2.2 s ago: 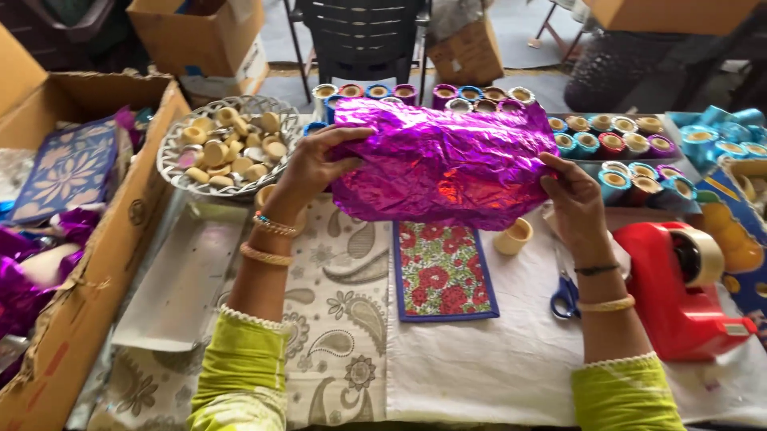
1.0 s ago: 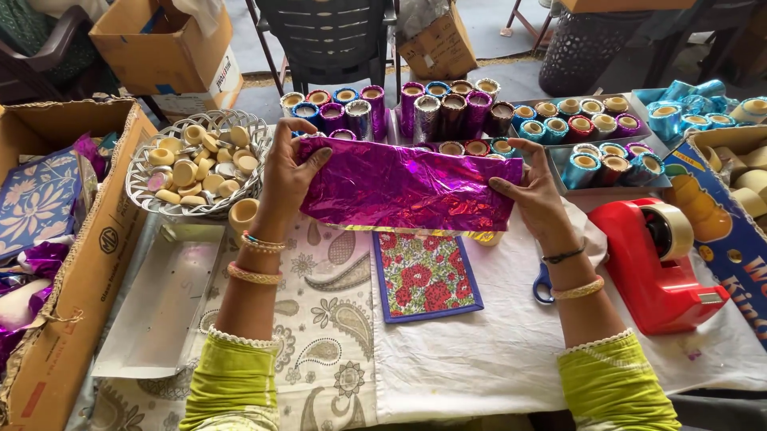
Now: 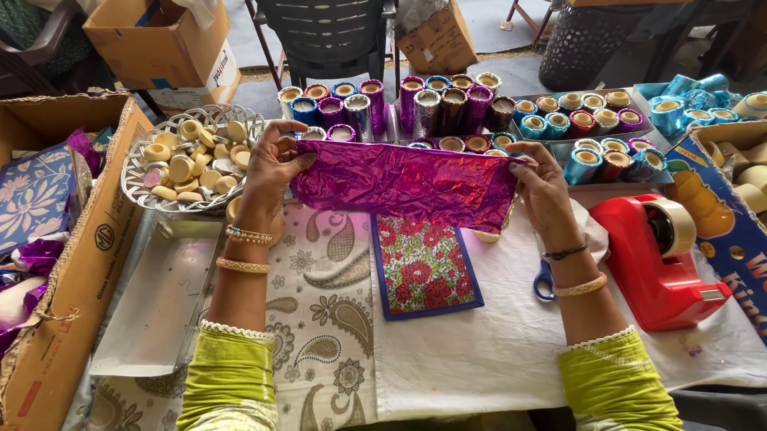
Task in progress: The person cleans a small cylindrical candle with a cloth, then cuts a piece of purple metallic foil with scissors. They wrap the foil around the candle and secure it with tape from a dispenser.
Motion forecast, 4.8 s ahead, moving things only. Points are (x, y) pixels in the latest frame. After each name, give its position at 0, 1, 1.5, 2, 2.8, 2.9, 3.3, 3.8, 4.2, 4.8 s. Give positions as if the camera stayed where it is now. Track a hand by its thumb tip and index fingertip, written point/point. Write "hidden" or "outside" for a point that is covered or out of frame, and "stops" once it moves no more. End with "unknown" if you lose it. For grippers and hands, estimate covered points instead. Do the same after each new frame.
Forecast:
purple metallic foil sheet: (405, 183) (409, 216) (408, 221) (408, 244) (415, 241) (415, 241) (414, 238) (410, 248) (394, 244) (390, 251)
left hand: (317, 157)/(308, 127) (319, 186)/(323, 178) (305, 190)/(299, 191) (351, 176)/(339, 178) (394, 205)/(372, 210) (387, 206)/(364, 209) (360, 204)/(330, 208) (412, 204)/(396, 208) (400, 206)/(380, 206) (398, 220)/(391, 211)
right hand: (511, 164)/(510, 146) (493, 179)/(491, 163) (489, 184)/(487, 167) (478, 194)/(474, 178) (483, 193)/(481, 182) (485, 193)/(483, 181) (490, 192)/(486, 182) (478, 196)/(475, 187) (492, 192)/(489, 185) (551, 289)/(556, 274)

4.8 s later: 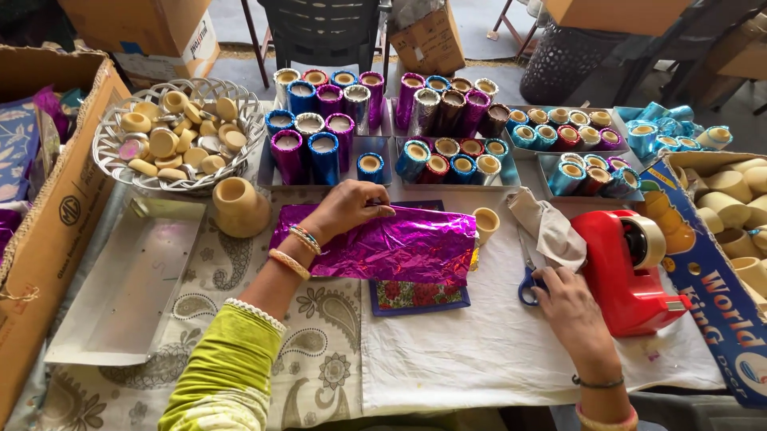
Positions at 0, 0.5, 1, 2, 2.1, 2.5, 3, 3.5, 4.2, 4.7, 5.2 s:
purple metallic foil sheet: (381, 243) (372, 247) (370, 245) (372, 254) (373, 255) (373, 255) (380, 256) (383, 255) (387, 256) (391, 258) (393, 258)
blue-handled scissors: (529, 273) (524, 285) (526, 301) (535, 308) (533, 308) (529, 311) (530, 315) (527, 315) (520, 312) (514, 308) (510, 304)
left hand: (392, 213)/(386, 203) (378, 219)/(380, 210) (377, 223)/(380, 214) (381, 238)/(391, 229) (383, 239)/(390, 231) (385, 241)/(394, 234) (390, 243)/(397, 237) (392, 242)/(398, 238) (402, 246)/(405, 240) (407, 246)/(408, 240) (408, 246)/(409, 240)
right hand: (532, 291)/(537, 277) (529, 306)/(531, 268) (536, 332)/(520, 282) (566, 328)/(520, 300) (566, 330)/(520, 300) (558, 342)/(514, 306) (571, 345)/(523, 305) (566, 345)/(519, 309) (561, 349)/(514, 325) (553, 346)/(510, 330) (550, 342)/(509, 327)

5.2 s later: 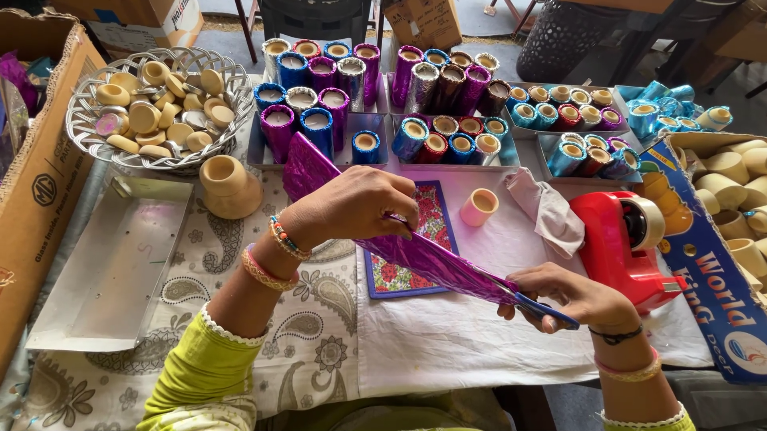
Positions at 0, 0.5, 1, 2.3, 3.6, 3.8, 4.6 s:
purple metallic foil sheet: (393, 247) (401, 251) (405, 254) (411, 261) (413, 271) (410, 267) (403, 257)
left hand: (408, 234)/(410, 227) (411, 237)/(413, 229) (416, 240)/(418, 230) (423, 241)/(426, 232) (430, 250)/(428, 239) (427, 245)/(428, 234) (430, 250)/(436, 238)
right hand: (553, 332)/(509, 316) (545, 332)/(514, 312) (532, 323)/(501, 297) (539, 328)/(494, 287) (546, 332)/(490, 296) (545, 330)/(504, 289) (538, 330)/(502, 267)

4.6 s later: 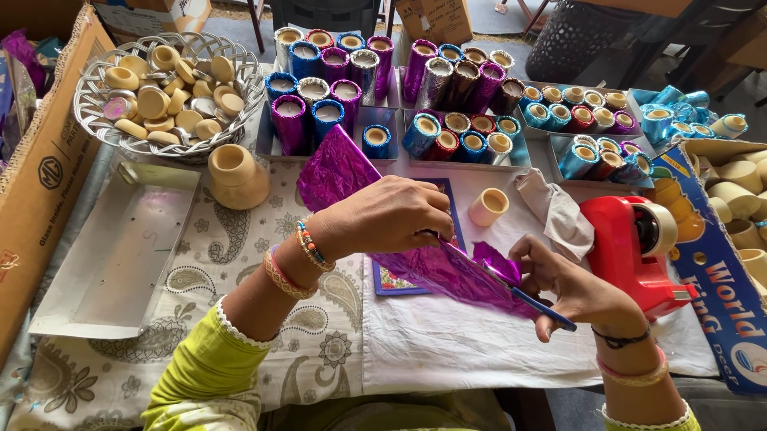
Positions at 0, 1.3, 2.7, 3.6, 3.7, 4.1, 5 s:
purple metallic foil sheet: (411, 256) (417, 261) (418, 262) (419, 262) (424, 264) (435, 271) (436, 239)
blue-handled scissors: (511, 287) (511, 282) (505, 281) (500, 277) (499, 277) (496, 272) (473, 211)
left hand: (439, 249)/(446, 238) (436, 249)/(442, 228) (427, 248)/(421, 231) (433, 251)/(434, 234) (436, 254)/(437, 237) (427, 254)/(433, 230) (410, 211)/(398, 188)
right hand: (545, 333)/(509, 269) (549, 328)/(507, 260) (539, 330)/(497, 264) (533, 324)/(496, 263) (532, 326)/(492, 265) (532, 312)/(496, 257) (509, 244)/(455, 192)

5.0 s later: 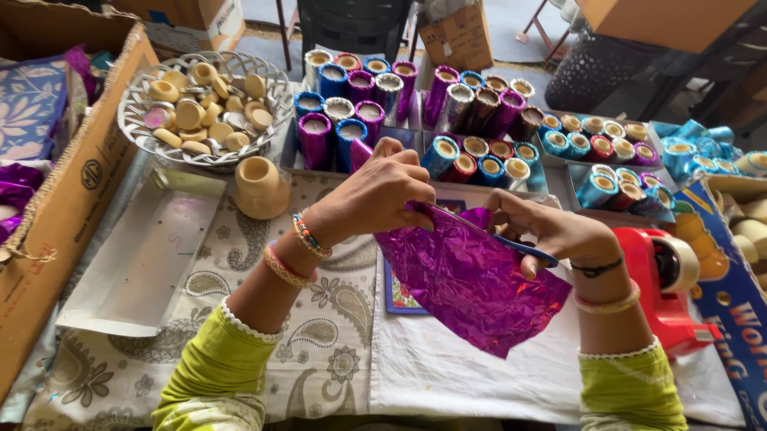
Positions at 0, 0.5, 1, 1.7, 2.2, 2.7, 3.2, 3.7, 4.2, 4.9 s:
purple metallic foil sheet: (455, 263) (431, 233) (441, 248) (443, 244) (442, 241) (457, 251) (464, 263) (456, 259) (466, 273) (467, 271)
blue-handled scissors: (494, 237) (478, 227) (477, 228) (480, 229) (476, 225) stops
left hand: (430, 234)/(420, 210) (407, 212)/(401, 192) (412, 213)/(407, 197) (417, 217)/(410, 199) (411, 214)/(406, 192) (415, 216)/(406, 196) (419, 220)/(412, 201) (409, 211)/(406, 193) (415, 216)/(407, 196) (418, 219)/(412, 195)
right hand: (529, 273)/(476, 217) (506, 263)/(469, 211) (495, 259)/(467, 213) (516, 260)/(467, 218) (498, 260)/(473, 216) (500, 262)/(471, 220) (494, 262)/(471, 219) (510, 259)/(472, 219) (511, 260)/(467, 218) (499, 262)/(476, 219)

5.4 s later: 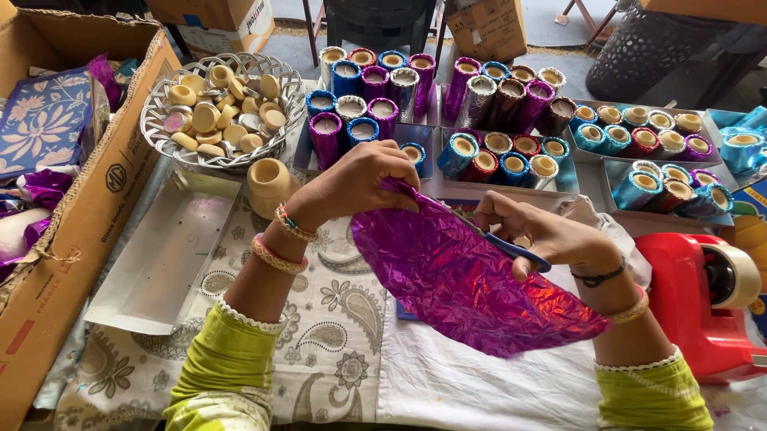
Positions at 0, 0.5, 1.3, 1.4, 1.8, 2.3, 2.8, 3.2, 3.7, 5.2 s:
purple metallic foil sheet: (461, 275) (461, 271) (465, 267) (468, 270) (470, 276) (459, 263) (462, 270) (462, 278) (470, 287) (478, 301)
blue-handled scissors: (487, 236) (487, 235) (484, 230) (485, 231) (480, 231) (484, 226) (477, 229) (473, 229) (475, 225) (486, 220)
left hand: (415, 213)/(413, 193) (417, 208)/(418, 193) (422, 208)/(422, 192) (422, 209)/(423, 193) (427, 211)/(426, 195) (417, 198)/(424, 142) (423, 204)/(429, 149) (428, 211)/(435, 155) (436, 214)/(444, 158) (434, 217)/(456, 141)
right hand: (527, 276)/(481, 230) (527, 275)/(485, 229) (519, 269)/(484, 224) (516, 271)/(486, 226) (512, 270)/(481, 223) (525, 267)/(479, 220) (516, 267)/(476, 222) (507, 265)/(473, 222) (506, 260)/(471, 217) (502, 258)/(496, 213)

